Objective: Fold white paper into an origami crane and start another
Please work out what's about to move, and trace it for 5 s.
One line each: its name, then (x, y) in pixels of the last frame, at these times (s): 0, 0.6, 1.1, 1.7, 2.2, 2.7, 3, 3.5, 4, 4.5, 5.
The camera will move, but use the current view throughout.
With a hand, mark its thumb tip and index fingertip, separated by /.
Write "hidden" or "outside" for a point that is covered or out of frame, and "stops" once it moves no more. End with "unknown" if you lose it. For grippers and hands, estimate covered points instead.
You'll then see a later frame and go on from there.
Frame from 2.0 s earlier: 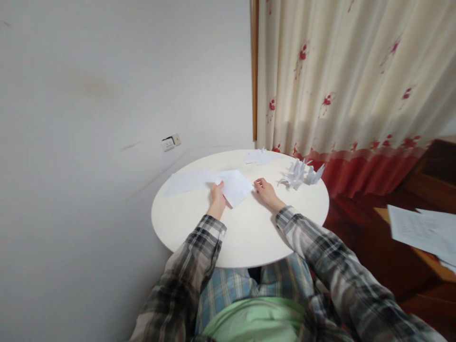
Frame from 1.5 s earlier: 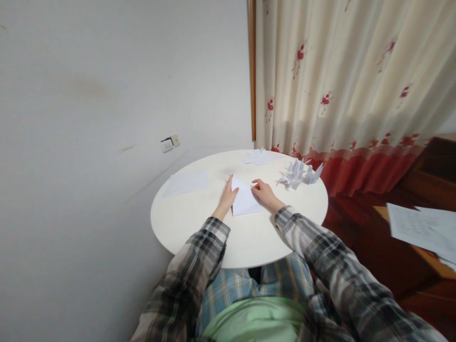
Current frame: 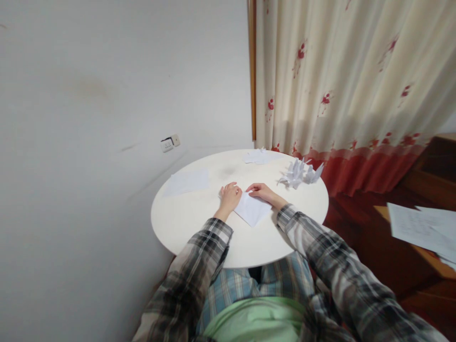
white origami paper: (248, 206) (248, 206) (243, 200) (247, 195) (252, 194) (248, 190) (246, 193) stops
left hand: (239, 190)/(242, 194) (240, 192)/(242, 195) (231, 188)/(232, 189) (234, 192)/(234, 193) (248, 196)/(248, 191) (248, 196)/(245, 189) (245, 196)/(244, 190) (243, 196)/(242, 188) (240, 191)/(241, 186) (243, 195)/(243, 187) (244, 195)/(245, 188)
right hand: (250, 195)/(247, 192) (250, 196)/(247, 191) (249, 194)/(248, 188) (255, 190)/(258, 179) (257, 187)/(261, 178) (249, 190)/(248, 186) (249, 185)/(246, 191) (248, 193)/(246, 193) stops

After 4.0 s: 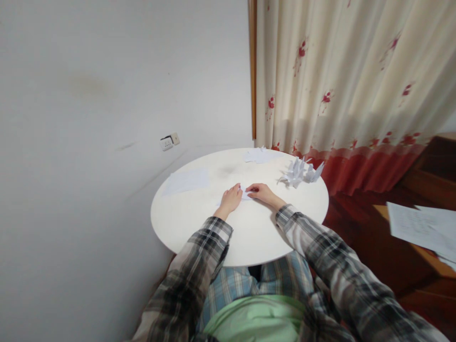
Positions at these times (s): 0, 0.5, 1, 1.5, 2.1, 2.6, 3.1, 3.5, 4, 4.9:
left hand: (240, 190)/(241, 185) (243, 194)/(243, 186) (243, 194)/(244, 187) (247, 195)/(243, 188) stops

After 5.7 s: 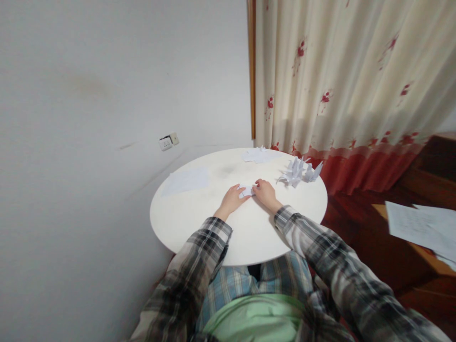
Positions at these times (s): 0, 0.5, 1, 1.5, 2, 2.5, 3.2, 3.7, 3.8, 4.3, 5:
left hand: (249, 196)/(244, 189) (244, 188)/(243, 186) (244, 188)/(244, 184) (248, 193)/(245, 185) (247, 193)/(245, 185) (246, 192)/(245, 185) (244, 193)/(245, 184) (244, 195)/(245, 184) (244, 195)/(245, 184) (241, 192)/(245, 184) (241, 190)/(246, 183)
right hand: (255, 187)/(256, 184) (254, 178)/(257, 177) (247, 190)/(251, 184) (249, 191)/(251, 184) (249, 190)/(252, 184) stops

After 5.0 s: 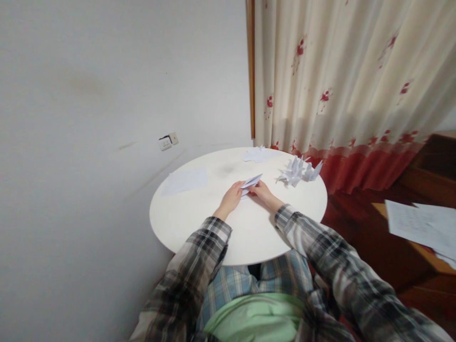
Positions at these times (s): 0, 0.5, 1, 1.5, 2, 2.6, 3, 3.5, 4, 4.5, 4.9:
white origami paper: (249, 184) (249, 185) (246, 187) (246, 186) (246, 189) (245, 193) (247, 194) (247, 194) (246, 199) stops
left hand: (240, 190)/(246, 183) (242, 189)/(247, 182) (239, 187)/(244, 180) (238, 186)/(242, 178) (239, 188)/(243, 181) (234, 190)/(241, 182) (240, 188)/(244, 183) (234, 178)/(242, 183) (242, 187)/(241, 184) stops
right hand: (247, 187)/(248, 184) (250, 188)/(247, 181) (250, 184)/(247, 177) (251, 186)/(248, 176) (251, 188)/(248, 182) (255, 187)/(247, 182) (258, 186)/(251, 183) (258, 186)/(254, 184) (254, 189)/(251, 188) stops

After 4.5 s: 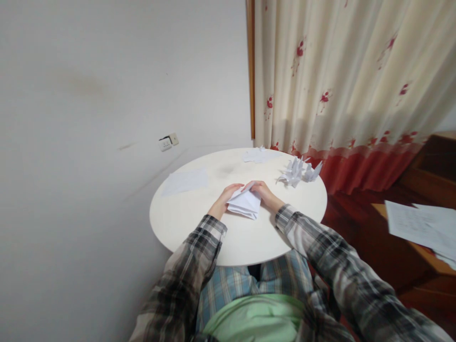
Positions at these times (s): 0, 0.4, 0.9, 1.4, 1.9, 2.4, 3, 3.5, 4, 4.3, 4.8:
white origami paper: (244, 202) (244, 202) (245, 197) (246, 195) (243, 189) (244, 189) stops
left hand: (243, 188)/(245, 187) (240, 188)/(243, 186) (240, 187)/(241, 181) (240, 188)/(241, 179) (235, 187)/(237, 182) (236, 186)/(236, 183) (232, 179)/(237, 183) (237, 184)/(238, 186) stops
right hand: (252, 192)/(246, 190) (252, 191)/(245, 190) (254, 187)/(251, 186) (256, 185)/(252, 184) (256, 182)/(252, 179) (256, 180)/(254, 179) (258, 182)/(257, 179) stops

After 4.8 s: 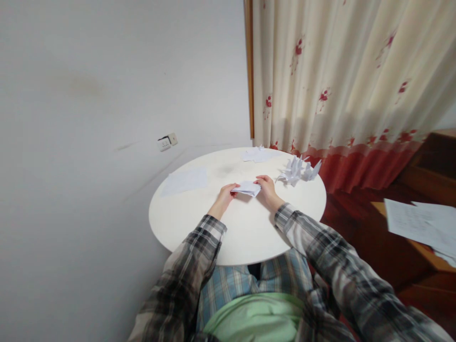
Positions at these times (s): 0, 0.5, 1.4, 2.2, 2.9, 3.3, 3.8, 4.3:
white origami paper: (247, 188) (247, 186) (246, 187) (246, 192) (245, 197) stops
left hand: (238, 185)/(239, 187) (239, 181)/(240, 181) (236, 186)/(237, 182) (245, 191)/(245, 189) (245, 194)/(244, 187) (242, 191)/(243, 189) (244, 193)/(243, 187) (248, 196)/(244, 187)
right hand: (258, 182)/(257, 178) (258, 181)/(258, 178) (260, 185)/(255, 180) (255, 189)/(248, 185) (249, 193)/(243, 191) (248, 193)/(243, 191) (247, 193)/(243, 191) (251, 192)/(246, 190)

